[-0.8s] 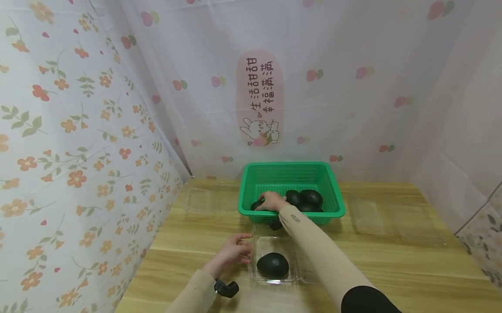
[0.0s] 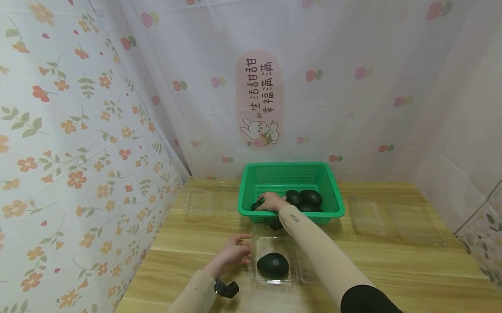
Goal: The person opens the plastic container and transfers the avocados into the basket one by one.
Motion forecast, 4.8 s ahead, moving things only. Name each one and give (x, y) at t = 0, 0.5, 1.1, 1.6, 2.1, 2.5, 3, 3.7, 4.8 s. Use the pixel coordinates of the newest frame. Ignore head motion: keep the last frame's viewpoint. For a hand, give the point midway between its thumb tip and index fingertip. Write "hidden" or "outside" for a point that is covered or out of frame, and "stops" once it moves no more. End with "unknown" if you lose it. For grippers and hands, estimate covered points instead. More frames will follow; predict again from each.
right hand: (259, 206) (260, 204) (261, 207) (264, 227) (266, 255) (266, 264) (265, 268) (266, 269) (267, 259)

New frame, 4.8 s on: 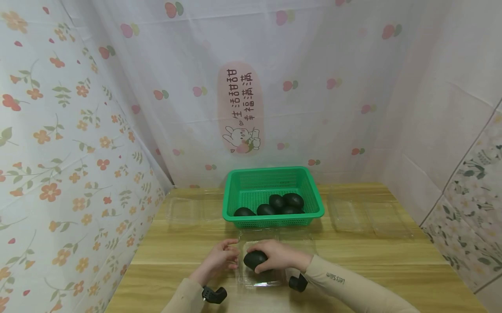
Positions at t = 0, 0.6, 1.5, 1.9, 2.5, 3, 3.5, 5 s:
dark green avocado: (258, 260) (260, 252) (263, 241) (264, 236) (264, 229) (265, 224) (264, 220) (258, 203)
right hand: (253, 262) (256, 254) (259, 243) (260, 237) (260, 230) (261, 225) (260, 221) (255, 203)

